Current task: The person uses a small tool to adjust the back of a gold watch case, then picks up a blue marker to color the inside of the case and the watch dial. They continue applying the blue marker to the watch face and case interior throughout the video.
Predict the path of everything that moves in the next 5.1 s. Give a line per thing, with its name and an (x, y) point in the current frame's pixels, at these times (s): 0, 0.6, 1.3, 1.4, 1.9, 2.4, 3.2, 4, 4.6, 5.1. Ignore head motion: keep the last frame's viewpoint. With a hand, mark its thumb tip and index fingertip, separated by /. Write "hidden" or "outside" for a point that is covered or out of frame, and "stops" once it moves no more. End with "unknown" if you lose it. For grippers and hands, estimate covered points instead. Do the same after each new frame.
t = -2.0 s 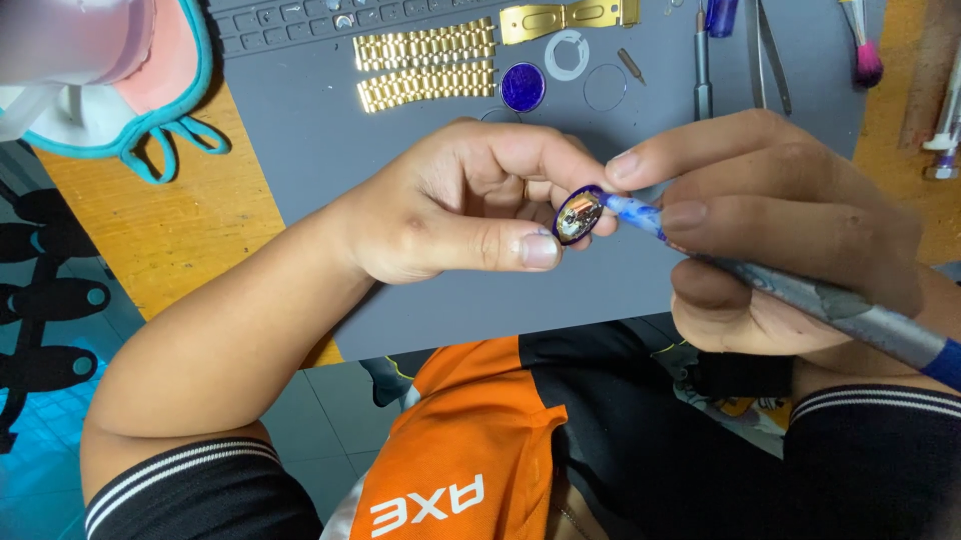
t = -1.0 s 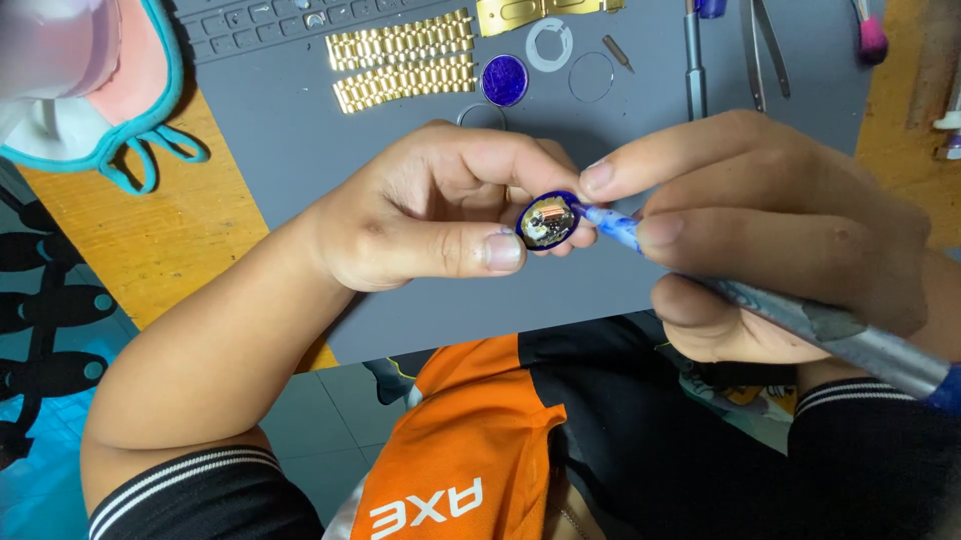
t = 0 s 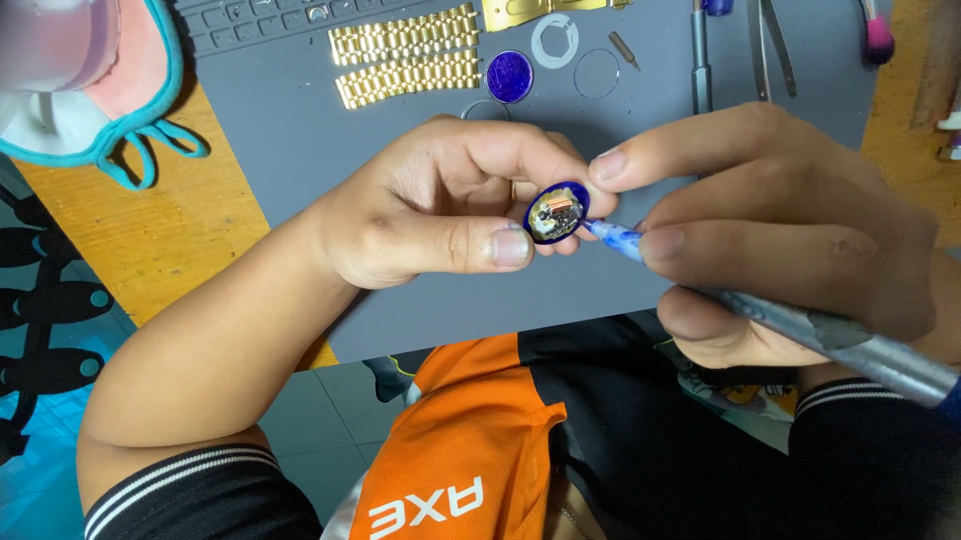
blue and silver marker: (784, 320) (778, 318) (761, 348) (759, 348) (760, 345) (759, 339) (763, 321) (762, 319) (749, 341) (752, 337)
right hand: (673, 314)/(663, 251) (673, 310)/(658, 250) (664, 324)/(650, 272) (663, 326)/(651, 271) (661, 315)/(650, 261) (662, 322)/(649, 268) (669, 312)/(658, 259) (662, 306)/(658, 254) (659, 317)/(642, 262) (665, 322)/(648, 265)

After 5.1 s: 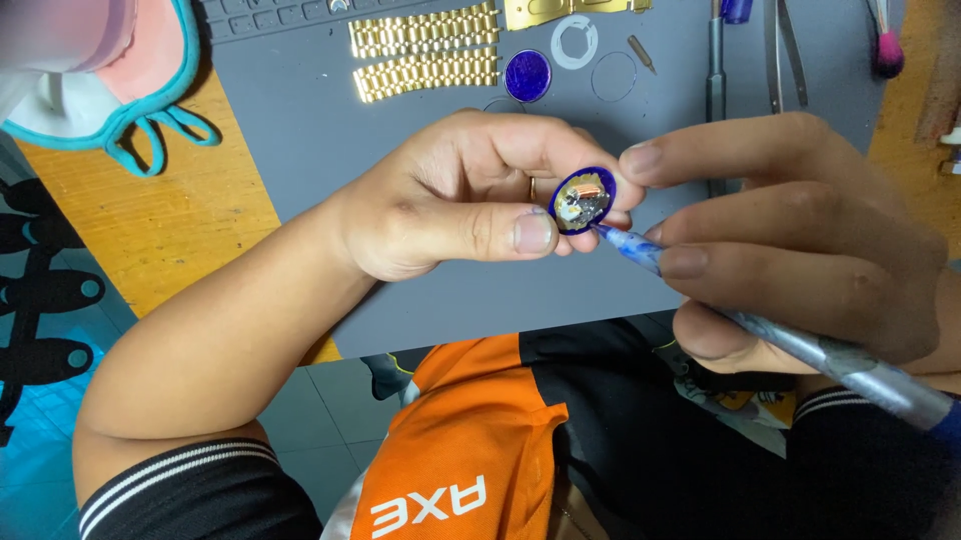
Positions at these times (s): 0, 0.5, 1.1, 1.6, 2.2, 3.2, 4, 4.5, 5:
round blue-rimmed watch dial with movement: (583, 199) (582, 198) (582, 195) (583, 195) (580, 185) (580, 181) (581, 184) (582, 183) (582, 174)
blue and silver marker: (784, 337) (783, 340) (786, 334) (787, 339) (777, 365) (772, 358) stops
left hand: (551, 236)/(620, 199) (551, 235)/(619, 196) (547, 233)/(617, 195) (549, 231)/(617, 193) (546, 219)/(617, 185) (550, 218)/(618, 179) (550, 221)/(617, 176) (551, 226)/(620, 178) (552, 217)/(614, 174)
right hand: (694, 322)/(679, 265) (691, 319)/(678, 266) (686, 314)/(681, 258) (687, 315)/(679, 260) (672, 328)/(670, 266) (664, 313)/(663, 261) (663, 313)/(661, 259) (666, 322)/(664, 263) (660, 309)/(661, 262)

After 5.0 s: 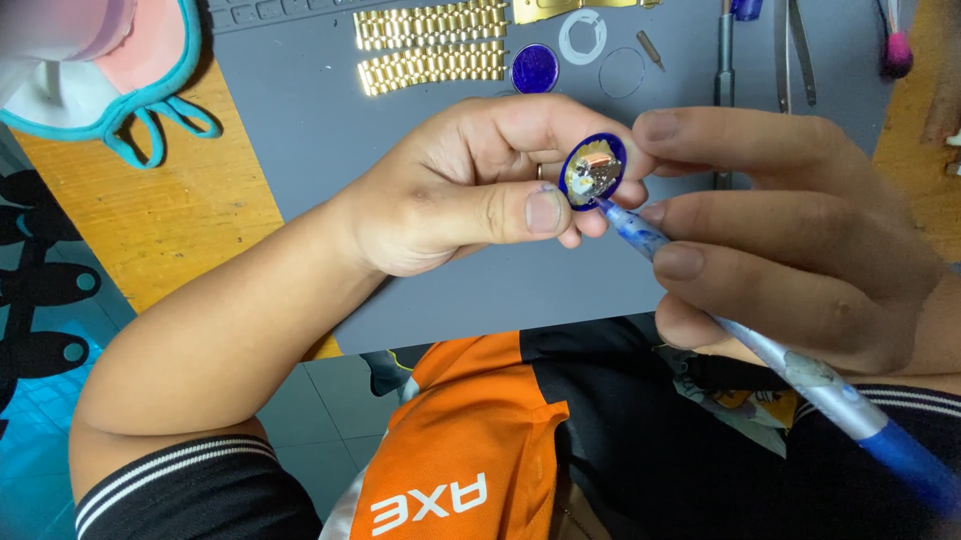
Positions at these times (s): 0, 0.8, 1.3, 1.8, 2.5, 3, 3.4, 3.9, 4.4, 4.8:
blue and silver marker: (781, 359) (775, 344) (776, 340) (770, 344) (776, 340) (779, 328) (777, 333) (778, 335) (792, 315) (780, 341)
right hand: (669, 309)/(672, 261) (668, 305)/(672, 254) (671, 298)/(672, 246) (665, 305)/(667, 243) (675, 303)/(678, 240) (686, 308)/(679, 245) (685, 307)/(679, 252) (688, 309)/(683, 258) (702, 304)/(703, 250) (684, 325)/(675, 262)

